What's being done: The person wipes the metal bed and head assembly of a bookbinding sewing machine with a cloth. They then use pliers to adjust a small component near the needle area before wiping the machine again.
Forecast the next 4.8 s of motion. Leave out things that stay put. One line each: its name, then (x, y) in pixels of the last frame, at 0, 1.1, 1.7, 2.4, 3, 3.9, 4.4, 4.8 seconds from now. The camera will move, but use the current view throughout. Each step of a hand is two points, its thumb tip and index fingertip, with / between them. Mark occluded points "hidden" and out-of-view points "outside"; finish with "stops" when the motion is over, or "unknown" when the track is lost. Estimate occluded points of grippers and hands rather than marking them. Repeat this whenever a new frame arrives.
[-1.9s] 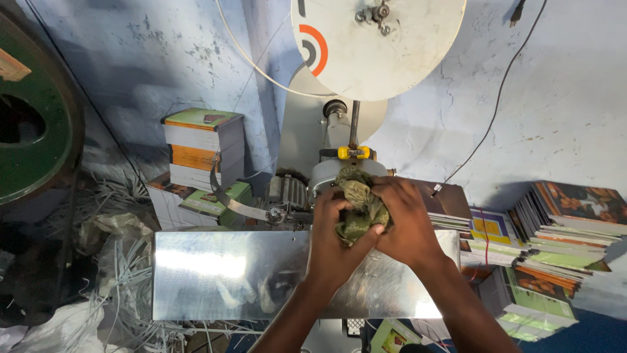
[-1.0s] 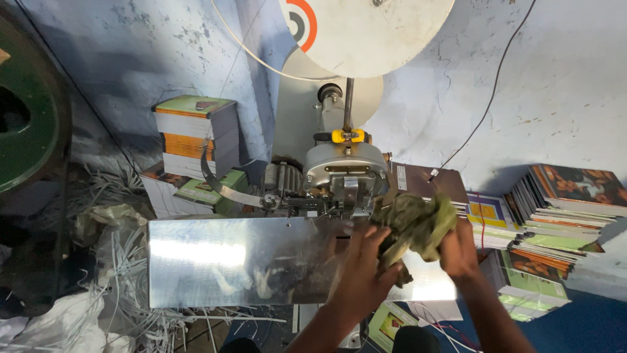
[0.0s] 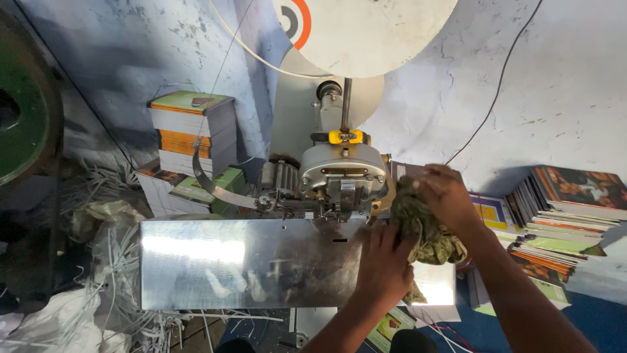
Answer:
olive green cloth: (425, 231) (426, 246) (432, 235) stops
yellow-handled pliers: (344, 137) (344, 137) (344, 137) (354, 132) (387, 158) (323, 226) (283, 244) (289, 244)
left hand: (408, 267)/(413, 236) (411, 234)/(396, 205) (420, 250)/(388, 208) (387, 276)/(370, 233) (368, 274)/(352, 237) (348, 241)/(325, 212) (298, 247)/(287, 242) (299, 251)/(289, 239)
right hand: (415, 182)/(416, 176) (411, 209)/(408, 194) (373, 153)/(370, 117) (362, 138)/(362, 121) (402, 169)/(402, 152) (340, 231)/(337, 213) (353, 237)/(375, 192) (362, 221)/(377, 189)

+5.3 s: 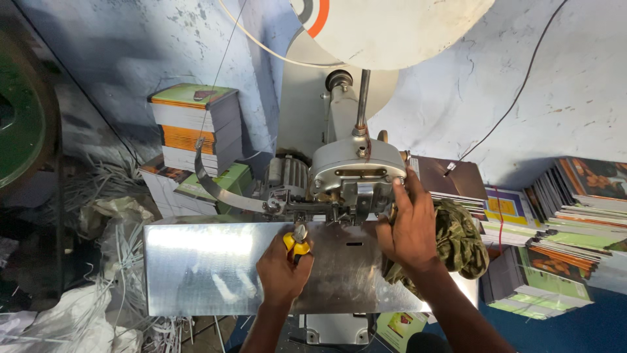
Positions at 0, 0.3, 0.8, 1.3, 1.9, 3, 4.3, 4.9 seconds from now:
yellow-handled pliers: (298, 242) (294, 243) (301, 210) (307, 184) (300, 172) stops
curved brass machine lever: hidden hidden (397, 182) (398, 151) (395, 129) (396, 149) (396, 129) (397, 131)
left hand: (308, 249)/(296, 232) (307, 247)/(296, 231) (314, 216)/(302, 195) (315, 198)/(314, 159) (310, 186)/(313, 159) stops
right hand: (379, 217)/(399, 180) (388, 212)/(399, 165) (388, 198)/(398, 152) (391, 173)/(398, 131) (386, 145)/(392, 120) (392, 114)/(376, 122) (386, 139)/(388, 127) (388, 142)/(392, 130)

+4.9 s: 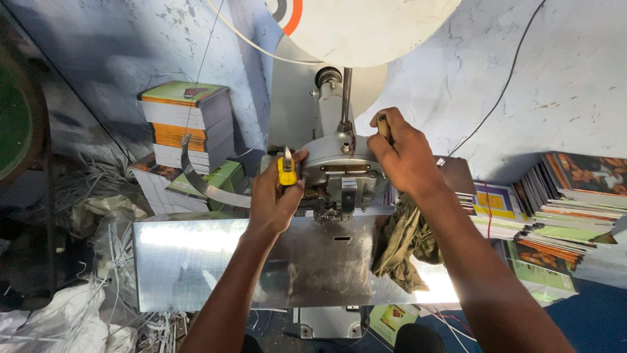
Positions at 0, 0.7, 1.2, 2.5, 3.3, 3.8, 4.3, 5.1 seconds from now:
yellow-handled pliers: (287, 170) (286, 167) (287, 166) (264, 207) (256, 227) (270, 234) stops
curved brass machine lever: (383, 127) (383, 151) (383, 173) (379, 205) (385, 204) stops
left hand: (299, 183)/(304, 156) (297, 181)/(301, 153) (298, 180)/(302, 152) (280, 216)/(277, 206) (271, 230)/(253, 206) (272, 241)/(263, 227) stops
right hand: (375, 138)/(379, 126) (371, 162)/(377, 138) (368, 182)/(372, 153) (364, 209)/(372, 160) (375, 204)/(383, 158) (376, 206)/(387, 161) (334, 239)/(341, 226) (332, 217)/(320, 214)

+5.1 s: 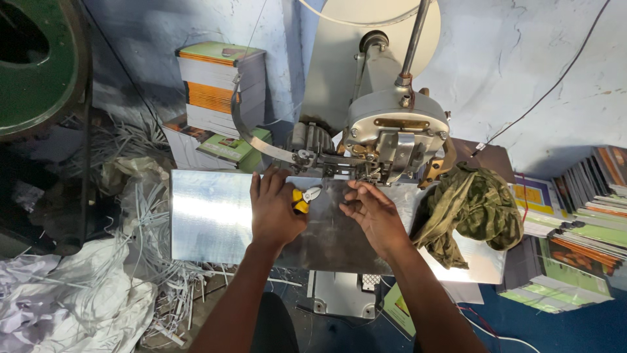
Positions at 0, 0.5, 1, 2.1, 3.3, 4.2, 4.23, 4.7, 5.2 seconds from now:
right hand: (364, 190)/(351, 186) (368, 191)/(355, 188) (374, 191)/(363, 187) (380, 192)/(364, 187) (379, 193)/(368, 187) (374, 193)/(365, 188) (376, 192)/(367, 188) (372, 192)/(363, 189) (348, 192)/(332, 184)

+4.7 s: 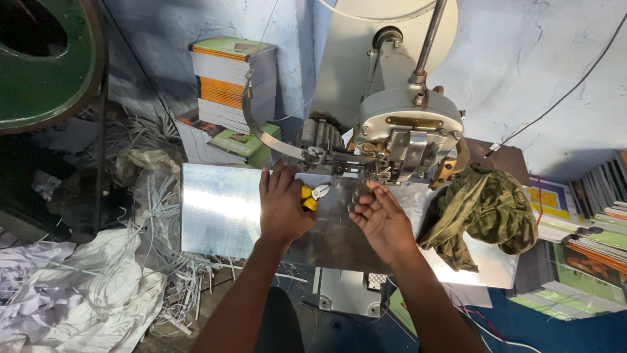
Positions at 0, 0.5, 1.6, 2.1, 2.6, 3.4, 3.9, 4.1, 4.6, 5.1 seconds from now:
right hand: (381, 191)/(372, 187) (356, 189)/(341, 181) (351, 187)/(339, 182) (354, 185)/(342, 179) (352, 178)/(345, 180) (352, 177)/(347, 180) (354, 178)/(350, 180) (355, 180)/(348, 182) (352, 187)/(344, 187) (351, 184)/(347, 184)

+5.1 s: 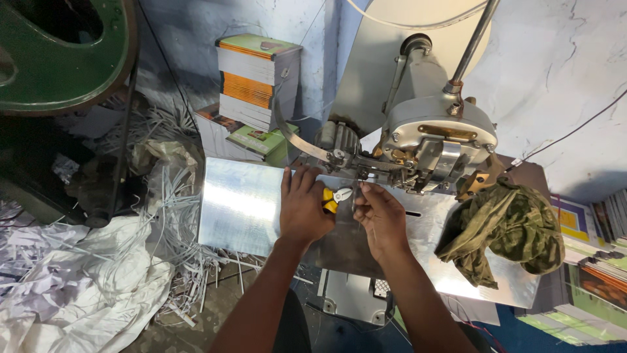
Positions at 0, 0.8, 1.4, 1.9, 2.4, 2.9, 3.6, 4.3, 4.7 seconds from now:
right hand: (368, 188)/(363, 188) (365, 188)/(360, 187) (371, 187)/(363, 184) (375, 186)/(364, 185) (374, 191)/(366, 186) (370, 182)/(360, 186) (366, 186)/(361, 189) (361, 185)/(357, 189) (360, 186)/(351, 190)

